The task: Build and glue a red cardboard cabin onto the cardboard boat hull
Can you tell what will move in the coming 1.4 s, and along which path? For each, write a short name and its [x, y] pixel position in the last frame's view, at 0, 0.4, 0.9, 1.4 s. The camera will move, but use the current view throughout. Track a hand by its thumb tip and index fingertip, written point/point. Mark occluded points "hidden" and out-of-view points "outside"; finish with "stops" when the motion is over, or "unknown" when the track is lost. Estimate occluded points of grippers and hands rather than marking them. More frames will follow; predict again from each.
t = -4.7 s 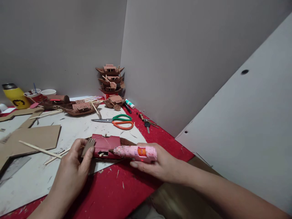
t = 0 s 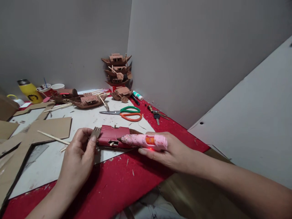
pink hot glue gun: [145, 142] [144, 143] [145, 143] [177, 134]
small corrugated cardboard piece: [95, 134] [95, 133] [97, 134] [113, 141]
left hand: [98, 137]/[96, 136] [96, 137]/[94, 136] [98, 137]/[97, 137] [103, 148]/[112, 139]
right hand: [139, 152]/[129, 144] [138, 154]/[131, 149] [138, 153]/[135, 151] [172, 138]/[172, 140]

